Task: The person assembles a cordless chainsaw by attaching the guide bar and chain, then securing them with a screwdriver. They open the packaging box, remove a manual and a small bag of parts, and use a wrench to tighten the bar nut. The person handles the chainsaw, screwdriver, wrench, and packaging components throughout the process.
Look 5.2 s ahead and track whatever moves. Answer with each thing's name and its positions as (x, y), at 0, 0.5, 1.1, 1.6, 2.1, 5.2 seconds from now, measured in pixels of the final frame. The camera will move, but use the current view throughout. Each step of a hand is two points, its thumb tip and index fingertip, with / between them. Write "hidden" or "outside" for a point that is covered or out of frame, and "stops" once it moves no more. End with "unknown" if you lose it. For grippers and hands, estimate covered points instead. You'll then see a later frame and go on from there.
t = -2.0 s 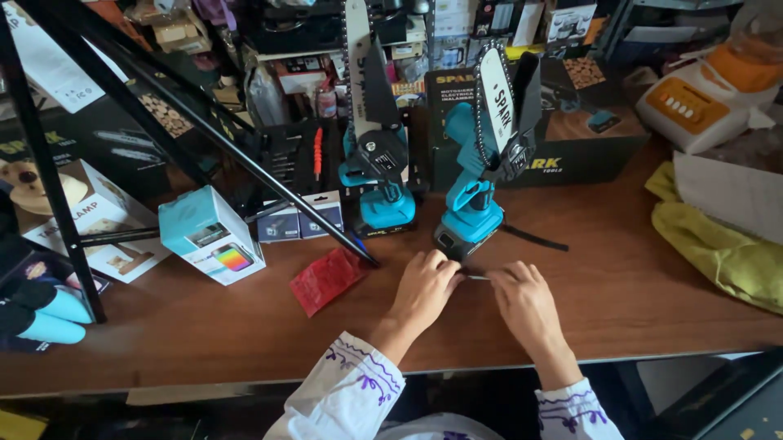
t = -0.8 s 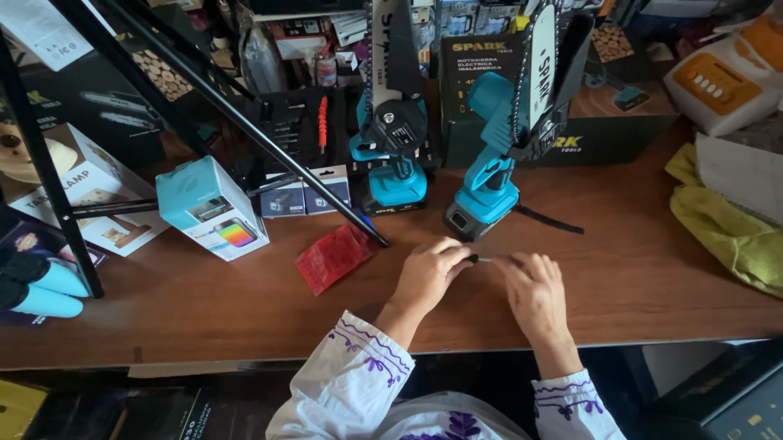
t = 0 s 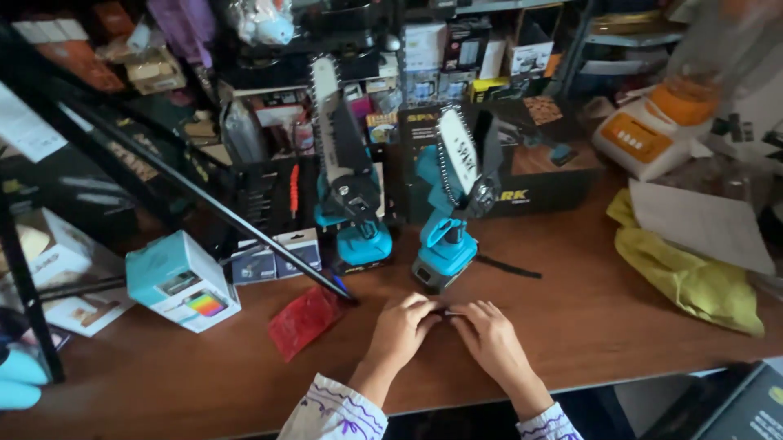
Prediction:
teal mini chainsaw with white SPARK bar: (453, 202) (453, 202) (442, 194) (434, 208) (422, 215) (410, 231)
black SPARK Tools cardboard box: (514, 153) (514, 153) (505, 162) (539, 189) (558, 201) (550, 208)
left hand: (438, 317)/(439, 303) (453, 287)/(407, 243) (441, 228)/(430, 212) (431, 232)/(426, 225) (421, 240)/(416, 235) (320, 133)/(314, 114)
right hand: (454, 320)/(451, 311) (534, 186)/(569, 152) (522, 194)/(543, 164) (545, 220)/(579, 195) (592, 250)/(612, 224) (665, 243)/(648, 233)

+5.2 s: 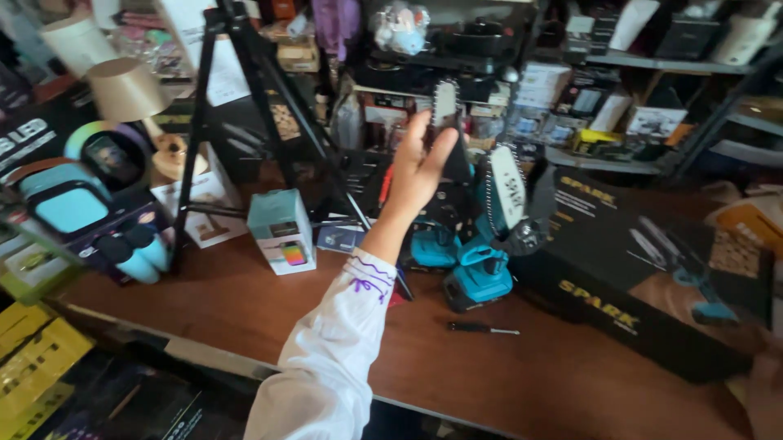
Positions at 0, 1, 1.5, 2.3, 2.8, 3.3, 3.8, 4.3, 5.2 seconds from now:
teal mini chainsaw with white SPARK bar: (495, 238) (495, 238) (516, 227) (521, 223) (522, 225) (522, 238) stops
black SPARK Tools cardboard box: (636, 269) (664, 260) (664, 260) (664, 260) (664, 260) (664, 260) (672, 270) (687, 277) (692, 280)
left hand: (452, 131)/(448, 115) (465, 135)/(437, 105) (545, 234)/(506, 187) (540, 209)/(516, 216) (540, 210)/(520, 213) (523, 266)/(492, 226) (600, 323)/(552, 282) (622, 291)/(551, 265) (579, 308)/(574, 256)
right hand: (765, 344)/(746, 329) (614, 244)/(631, 193) (570, 183)/(563, 170) (570, 178)/(556, 170) (575, 180)/(561, 171) (696, 247)/(726, 214) (746, 323)/outside (779, 342)/(759, 341) outside

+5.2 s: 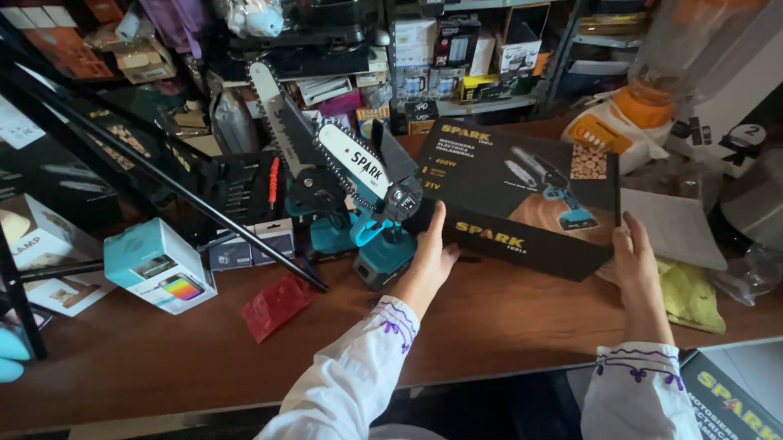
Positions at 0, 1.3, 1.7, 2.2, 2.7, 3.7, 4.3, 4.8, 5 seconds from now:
black SPARK Tools cardboard box: (516, 198) (514, 191) (513, 193) (516, 190) (514, 190) (506, 166) (516, 124) (522, 133) (516, 121)
left hand: (456, 249)/(439, 203) (444, 207)/(449, 228) (431, 207)/(450, 227) (430, 200)/(449, 215) (439, 218)/(444, 226) (501, 230)/(496, 180) (504, 220)/(499, 188) (499, 222)/(492, 194) (496, 221)/(491, 192)
right hand: (622, 229)/(627, 212) (511, 258)/(490, 192) (515, 257)/(487, 188) (507, 259)/(485, 190) (522, 271)/(491, 201) (568, 102)/(556, 93) (572, 64)/(561, 39) (497, 151)/(489, 122) (467, 197)/(459, 149)

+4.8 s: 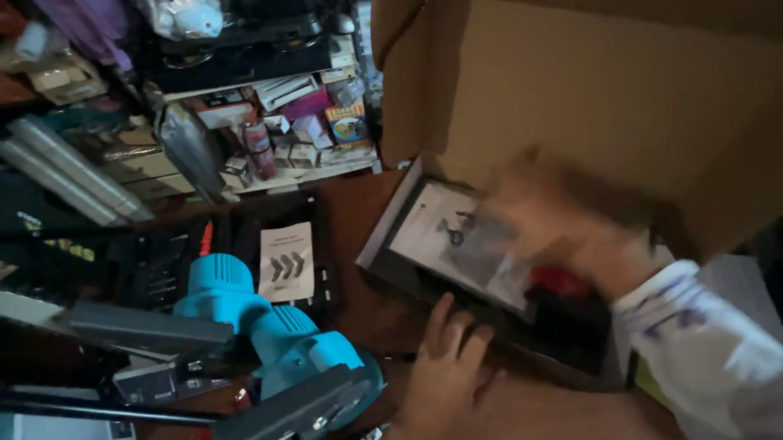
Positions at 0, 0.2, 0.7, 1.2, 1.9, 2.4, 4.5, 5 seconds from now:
black SPARK Tools cardboard box: (526, 232) (519, 218) (523, 256) (517, 266) stops
clear plastic bag with white manual: (455, 242) (452, 235) (492, 216) (516, 274) (527, 281) outside outside outside
left hand: (500, 371)/(488, 330) (496, 378)/(486, 334) (488, 397)/(472, 339) (518, 377)/(448, 292) (503, 327)/(478, 288) outside outside/(495, 418) (481, 410)/(491, 402)
right hand: (492, 249)/(479, 203) (455, 290)/(441, 227) (525, 232)/(534, 237) (569, 295)/(594, 304) (618, 389)/(629, 373) outside outside outside/(537, 421)

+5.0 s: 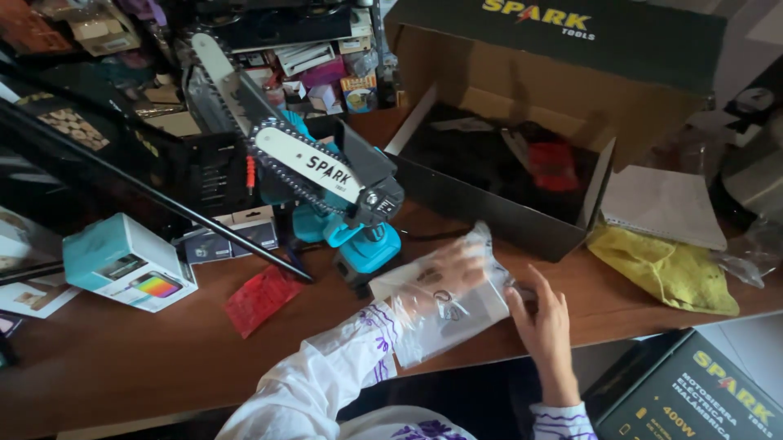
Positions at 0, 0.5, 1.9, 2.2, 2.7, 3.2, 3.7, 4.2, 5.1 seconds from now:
clear plastic bag with white manual: (440, 297) (493, 289) (484, 174) stops
left hand: (480, 279)/(488, 270) (433, 310)/(437, 306) (329, 222)/(249, 173) (349, 210)/(309, 173) (352, 206)/(339, 212) (350, 206)/(337, 217) (349, 208)/(338, 214) (347, 211)/(344, 202) (344, 205)/(339, 212)
right hand: (509, 294)/(526, 266) (550, 309)/(550, 302) (390, 234)/(382, 236) (400, 228)/(405, 223) (399, 227)/(396, 220) (383, 243)/(386, 231) (415, 215)/(404, 211) (420, 190)/(391, 204) (359, 234)/(355, 215)

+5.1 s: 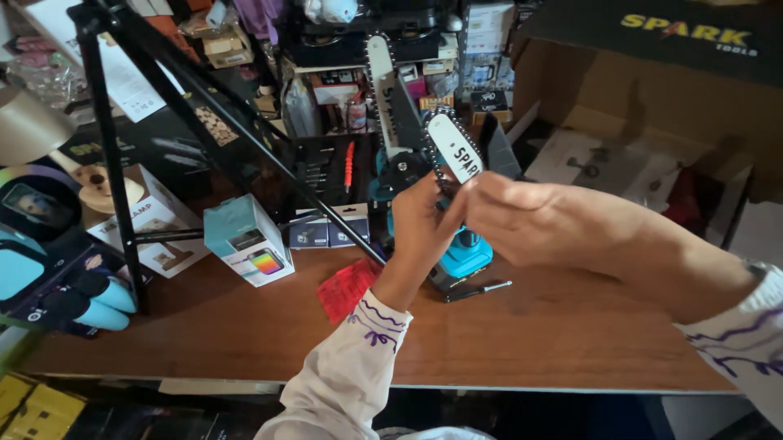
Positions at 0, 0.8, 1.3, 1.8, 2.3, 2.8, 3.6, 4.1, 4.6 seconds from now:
teal mini chainsaw with white SPARK bar: (469, 177) (469, 198) (466, 198) (465, 199) (465, 198) (465, 199) (465, 199) (460, 173) (472, 184)
small silver wrench: hidden (519, 197) (536, 220) (505, 217) (502, 213) (505, 209) (512, 188) (499, 199) (482, 213)
left hand: (472, 185)/(463, 193) (473, 185)/(460, 187) (470, 180)/(456, 188) (469, 182)/(455, 184) (471, 183)/(456, 187) (470, 184)/(456, 187) (468, 187)/(445, 203) (459, 196)/(436, 212) (472, 191)/(456, 199)
right hand: (495, 209)/(490, 192) (558, 175)/(544, 183) (530, 235)/(534, 220) (523, 233)/(528, 224) (517, 221)/(519, 216) (519, 216)/(529, 205) (539, 179)/(556, 152) (473, 196)/(467, 210) (443, 249)/(439, 252)

